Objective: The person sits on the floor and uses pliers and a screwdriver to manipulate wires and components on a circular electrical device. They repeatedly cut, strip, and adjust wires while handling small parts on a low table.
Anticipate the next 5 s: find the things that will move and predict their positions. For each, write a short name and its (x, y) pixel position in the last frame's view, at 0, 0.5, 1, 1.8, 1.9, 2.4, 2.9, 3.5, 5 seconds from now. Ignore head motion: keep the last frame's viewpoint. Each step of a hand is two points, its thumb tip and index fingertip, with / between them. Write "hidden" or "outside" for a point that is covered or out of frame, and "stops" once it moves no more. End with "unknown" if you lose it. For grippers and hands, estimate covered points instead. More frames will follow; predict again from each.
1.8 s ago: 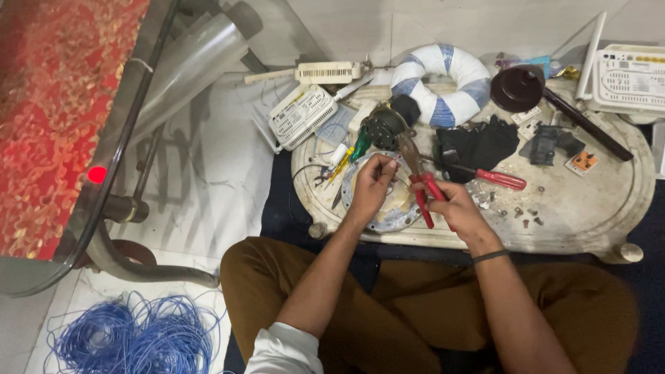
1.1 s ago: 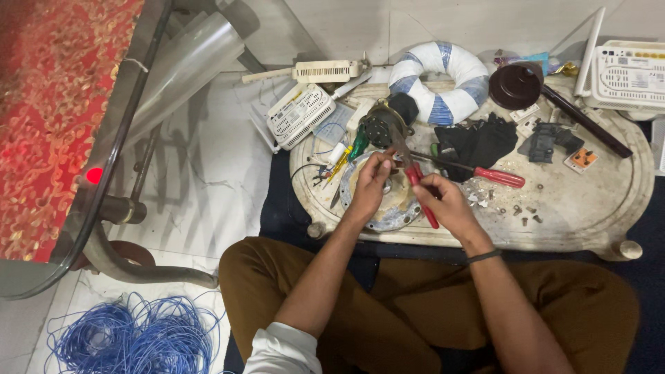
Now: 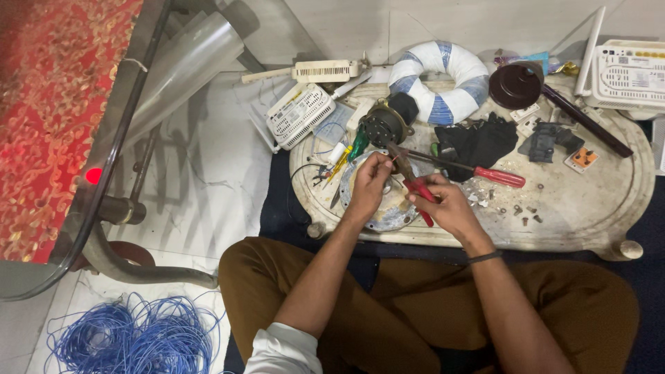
right hand: (409, 200)/(408, 195) (411, 197)/(413, 200) (411, 200)/(418, 208) (409, 197)/(418, 187) (409, 196)/(415, 185) (405, 202)/(414, 195) (403, 202)/(411, 195) (409, 191)/(416, 196) (414, 192)/(424, 198)

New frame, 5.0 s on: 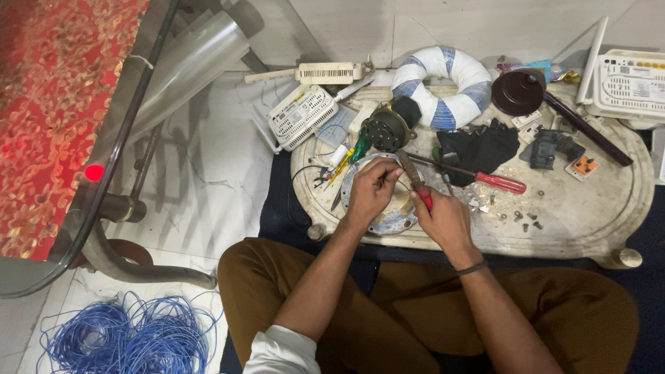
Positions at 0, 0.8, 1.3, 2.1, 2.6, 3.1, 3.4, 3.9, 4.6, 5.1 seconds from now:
red-handled pliers: (418, 186) (417, 186) (418, 186) (435, 178) (428, 183) (421, 170) stops
thin short wire: (402, 169) (403, 169) (402, 169) (400, 168) (404, 174) (409, 178) (410, 179) (406, 181) stops
left hand: (400, 170)/(398, 169) (400, 172)/(398, 169) (401, 171)/(398, 169) (397, 169)/(399, 167) (401, 176)/(401, 172) (406, 183)/(406, 177) (404, 182)/(404, 177) (404, 181)/(402, 179) (403, 190)/(406, 185) (403, 188)/(404, 183)
right hand: (413, 195)/(423, 201) (413, 193)/(422, 192) (415, 194)/(422, 191) (427, 189)/(430, 190) (426, 190)/(433, 183) (423, 184)/(423, 169) (414, 186)/(416, 176) (408, 192)/(408, 179) (414, 186)/(414, 179) (407, 192)/(406, 180)

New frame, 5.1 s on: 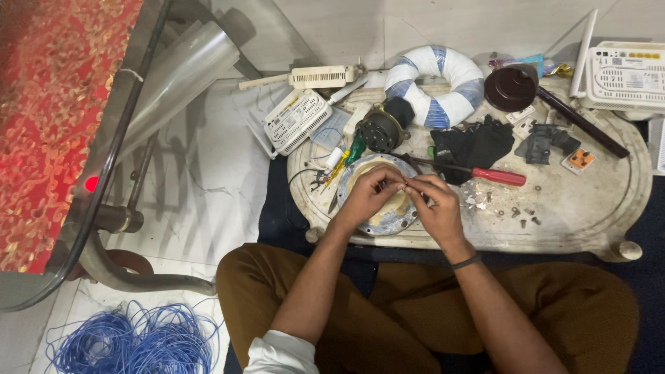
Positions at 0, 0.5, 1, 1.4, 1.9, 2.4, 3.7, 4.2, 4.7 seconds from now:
left hand: (402, 187)/(403, 183) (398, 193)/(395, 188) (397, 194)/(392, 192) (400, 190)/(401, 184) (398, 190)/(400, 187) (399, 188)/(398, 189) (400, 186)/(399, 182) (401, 189)/(400, 187) (401, 190)/(398, 189)

